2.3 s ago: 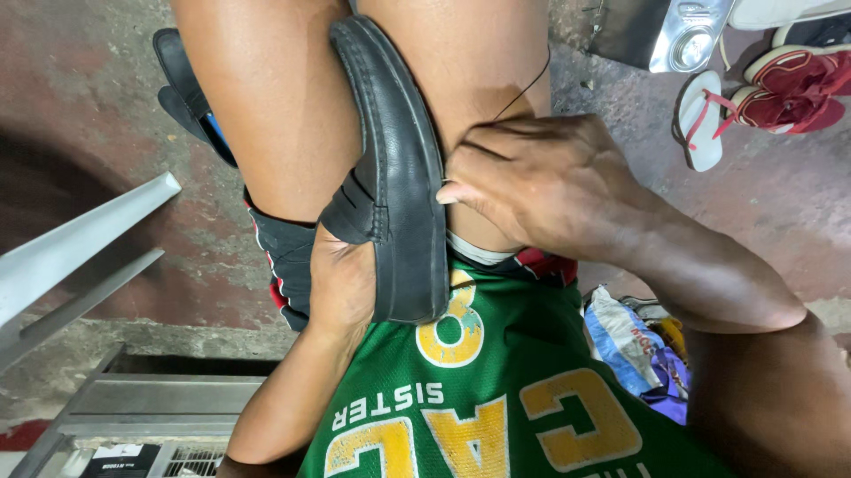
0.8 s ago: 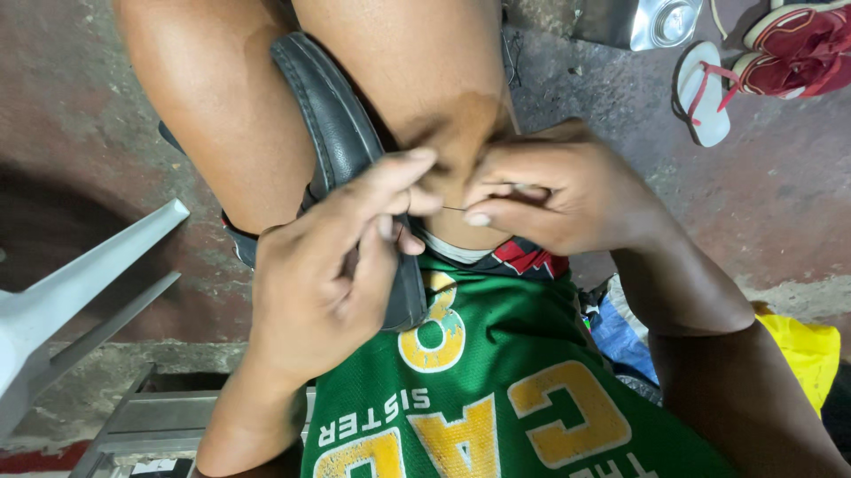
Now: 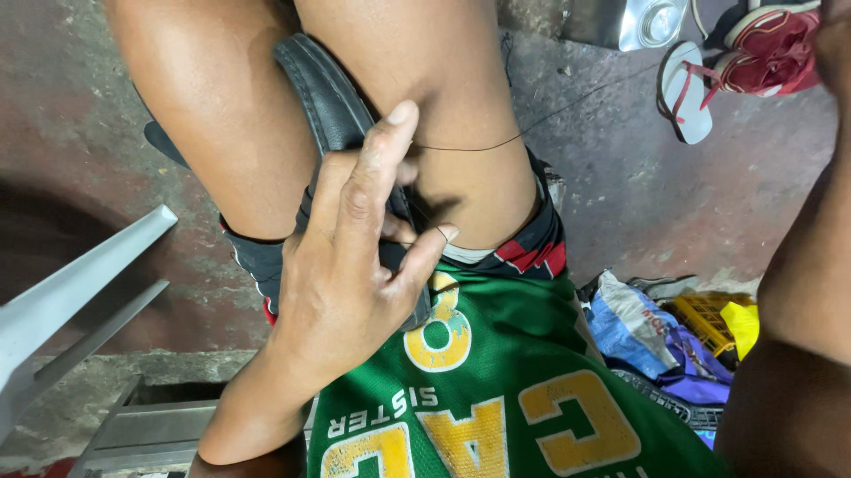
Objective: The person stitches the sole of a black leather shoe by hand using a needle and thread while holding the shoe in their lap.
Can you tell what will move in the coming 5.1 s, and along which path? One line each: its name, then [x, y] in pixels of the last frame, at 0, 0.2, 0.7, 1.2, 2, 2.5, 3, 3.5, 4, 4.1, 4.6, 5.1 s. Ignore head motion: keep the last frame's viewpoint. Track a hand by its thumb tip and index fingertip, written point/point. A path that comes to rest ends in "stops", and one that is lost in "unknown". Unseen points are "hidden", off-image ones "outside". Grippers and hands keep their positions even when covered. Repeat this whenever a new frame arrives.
black leather loafer: [348, 153] [344, 154] [367, 198] [360, 185] [366, 186] [367, 191] [361, 192] [356, 215] [363, 206] [357, 210] stops
brass-handled stitching awl: [504, 178] [503, 173] [498, 161] [450, 182] [448, 187] [438, 167] [505, 173] [470, 172] [434, 171] [471, 190] [491, 242] [440, 245]
black thread: [499, 145] [501, 145] [456, 170] [436, 163] [446, 154] [501, 120] [458, 174] [449, 105] [483, 74] [467, 66] [476, 100] [476, 100]
left hand: [447, 231]/[390, 115] [450, 217]/[377, 102] [295, 276]/[304, 267] [334, 243]/[322, 269] [355, 273]/[347, 236] [350, 234]/[367, 225] [357, 256]/[363, 217] [357, 244]/[372, 228] [352, 285]/[355, 211] [374, 273]/[359, 203] [336, 271]/[350, 211] [347, 272]/[358, 211]
right hand: [725, 24]/outside [570, 134]/[561, 88] [496, 177]/[473, 105] [389, 227]/[402, 120] [401, 233]/[398, 99] [404, 239]/[413, 140] [501, 152]/[496, 175] [333, 221]/[380, 217] [387, 188]/[408, 201] [454, 149]/[450, 177] [473, 233]/[448, 212] [431, 242]/[396, 214]

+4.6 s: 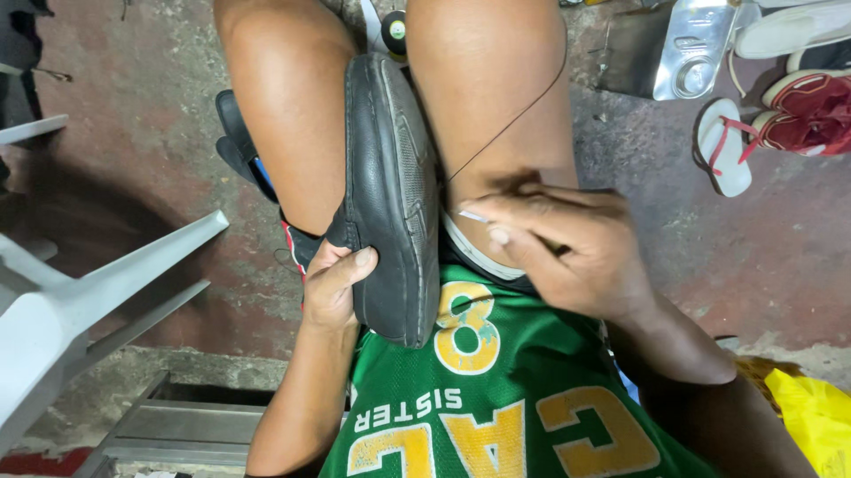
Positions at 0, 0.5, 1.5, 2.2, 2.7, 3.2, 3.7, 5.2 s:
black leather loafer: [390, 202] [394, 203] [393, 202] [397, 178] [402, 183] [397, 183] [401, 201] [403, 194]
brass-handled stitching awl: [519, 234] [472, 229] [448, 199] [489, 178] [500, 164] [500, 168] [458, 180] [500, 163]
black thread: [512, 122] [512, 122] [512, 122] [512, 122] [530, 89] [510, 100] [500, 88] [486, 129]
left hand: [371, 257]/[389, 207] [381, 260]/[395, 208] [414, 269]/[413, 252] [249, 263]/[272, 272] [357, 242]/[330, 225] [320, 248]/[344, 257] [385, 211]/[394, 198] [390, 234]/[389, 218]
right hand: [502, 226]/[482, 202] [464, 228]/[437, 197] [466, 192]/[428, 179] [462, 180]/[451, 175] [476, 173]/[468, 170] [463, 174]/[450, 168] [463, 185]/[446, 172] [465, 174]/[518, 155]

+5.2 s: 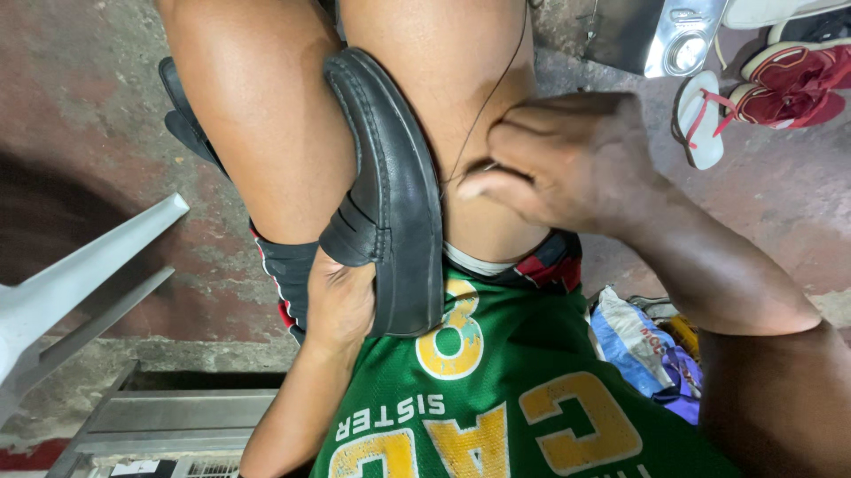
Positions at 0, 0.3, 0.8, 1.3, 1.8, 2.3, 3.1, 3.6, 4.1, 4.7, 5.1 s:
black leather loafer: [392, 197] [389, 197] [400, 195] [387, 196] [388, 228] [417, 233] [405, 206] [397, 202] [387, 193] [390, 205] [382, 201]
brass-handled stitching awl: [503, 169] [548, 137] [497, 214] [548, 211] hidden hidden [492, 201] [484, 187] [469, 187] [458, 173] [545, 174]
black thread: [479, 117] [476, 153] [485, 101] [459, 219] [464, 161] [482, 198] [467, 185] [468, 162] [452, 153] [448, 192] [455, 185]
left hand: [381, 241]/[379, 223] [328, 277]/[329, 267] [453, 183]/[446, 177] [443, 233]/[456, 161] [437, 239]/[403, 122] [452, 233]/[422, 106] [377, 258]/[376, 228] [284, 282]/[276, 328] [357, 271]/[348, 251] [378, 236]/[387, 220] [373, 254]/[374, 204]
right hand: [464, 182]/[523, 158] [516, 147]/[574, 146] [464, 233]/[490, 196] [487, 232]/[491, 219] [640, 106]/[643, 109] [537, 207]/[535, 152] [429, 246]/[448, 132] [413, 225]/[436, 115] [408, 229]/[424, 111] [429, 233]/[452, 161] [491, 181]/[505, 187]

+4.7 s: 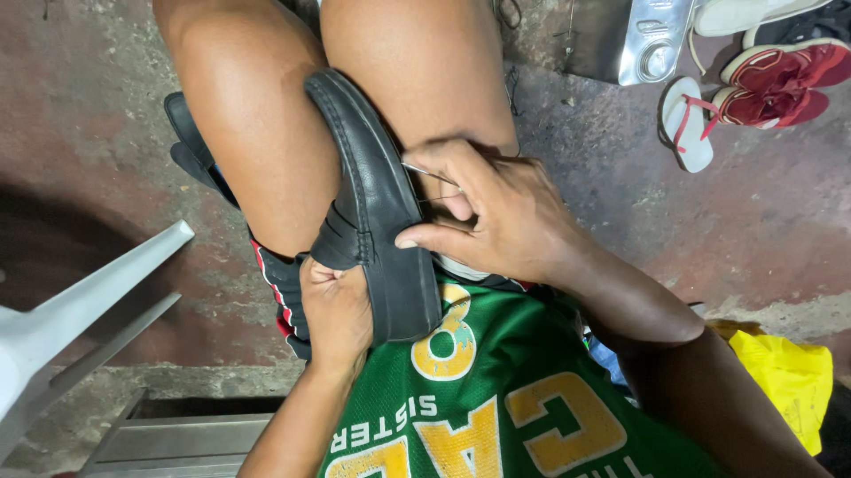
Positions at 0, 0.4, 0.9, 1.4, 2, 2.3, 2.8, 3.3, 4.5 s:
black leather loafer: [376, 212] [370, 210] [372, 225] [376, 237] [385, 229] [383, 258] [376, 238] [368, 218] [368, 215]
brass-handled stitching awl: [436, 178] [517, 173] [446, 191] [431, 204] [627, 212] [601, 261] [448, 282] [425, 228] [431, 198]
black thread: [436, 199] [438, 193] [476, 126] [475, 134] [506, 144] [501, 140] [501, 140] [501, 140] hidden
left hand: [368, 245]/[376, 228] [363, 261]/[362, 213] [373, 247]/[389, 226] [361, 270]/[369, 231] [355, 271]/[382, 224] [342, 306]/[380, 235] [347, 301]/[377, 236] [357, 278]/[374, 218] [387, 287]/[389, 251]
right hand: [413, 237]/[430, 166] [464, 183]/[480, 188] [390, 207]/[422, 206] [380, 205]/[417, 206] [673, 167]/[610, 172] [572, 247]/[557, 223] [451, 278]/[408, 259] [451, 236]/[408, 211] [407, 201]/[404, 204]

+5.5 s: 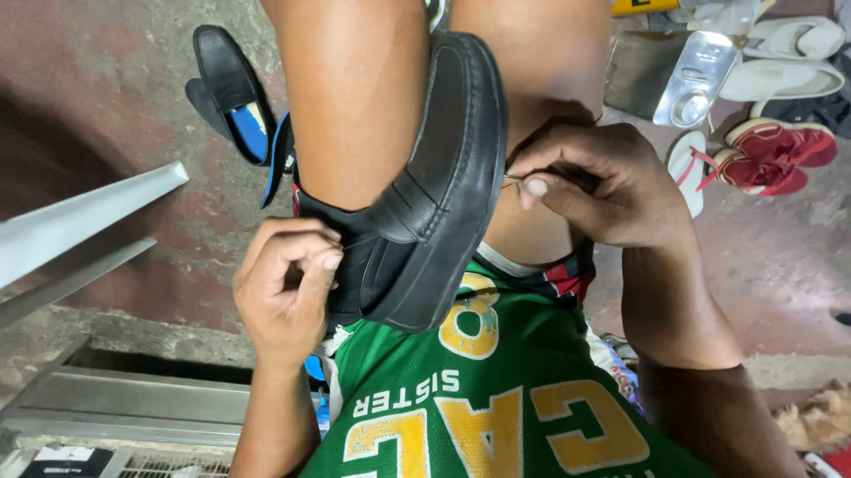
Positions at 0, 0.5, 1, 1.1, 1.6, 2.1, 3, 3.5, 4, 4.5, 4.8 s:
black leather loafer: [436, 186] [417, 191] [407, 204] [410, 200] [414, 200] [412, 200] [464, 182] [468, 170] [457, 172] [467, 164] [420, 186]
brass-handled stitching awl: [552, 178] [551, 179] [495, 189] [493, 187] [480, 186] [511, 170] [554, 215] [550, 204] [527, 203] [506, 203] [571, 155]
black thread: [509, 185] [565, 118] [556, 122] [555, 123] [545, 128] [470, 190] [559, 121] [473, 205] [521, 163] [490, 167] [496, 166]
left hand: [340, 244]/[331, 246] [371, 243]/[382, 260] [391, 221]/[404, 203] [393, 223]/[405, 203] [410, 235]/[419, 203] [393, 246]/[398, 212] [483, 190]/[484, 174] [509, 224]/[541, 114] [512, 230]/[519, 103] [482, 227]/[490, 160] [348, 258]/[365, 243]
right hand: [529, 183]/[520, 174] [508, 186]/[496, 175] [509, 196]/[491, 179] [508, 199]/[490, 179] [481, 200]/[495, 185] [499, 192]/[559, 173] [503, 236]/[519, 184] [504, 215]/[512, 196] [754, 105]/[743, 103] [536, 185]/[527, 145] [562, 175]/[558, 112]

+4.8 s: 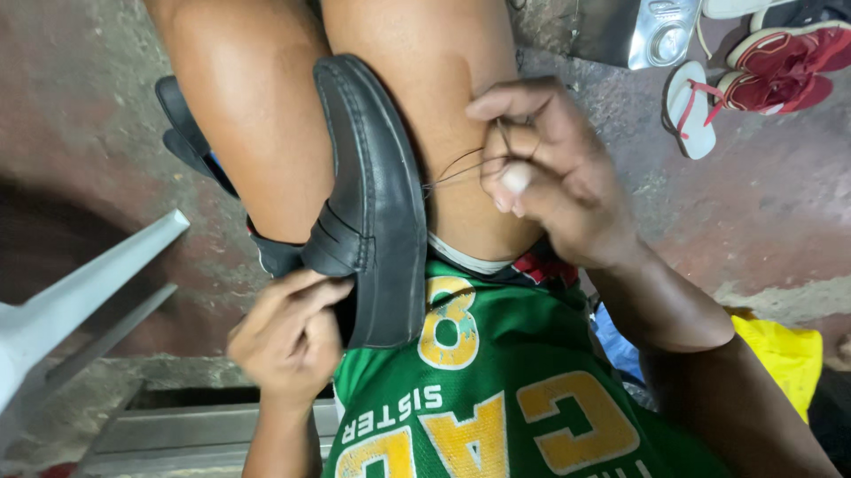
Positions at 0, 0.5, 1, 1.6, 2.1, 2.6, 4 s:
black leather loafer: [375, 206] [372, 194] [380, 199] [389, 206] [383, 214] [381, 242] [394, 242]
brass-handled stitching awl: [509, 153] [471, 175] [473, 176] [469, 181] [547, 154] [451, 220] [604, 280]
black thread: [459, 167] [458, 158] [460, 150] [522, 125] [456, 191] [461, 105] [502, 83]
left hand: [316, 289]/[328, 273] [324, 266]/[308, 307] [293, 295]/[286, 294] [367, 242]/[385, 236] [372, 268]/[375, 222] [377, 270]/[390, 261] [352, 298]/[387, 235]
right hand: [503, 176]/[487, 110] [400, 222]/[413, 107] [407, 225]/[417, 101] [431, 246]/[435, 130] [503, 169]/[507, 182] [392, 230]/[421, 229] [567, 255]/[545, 234]

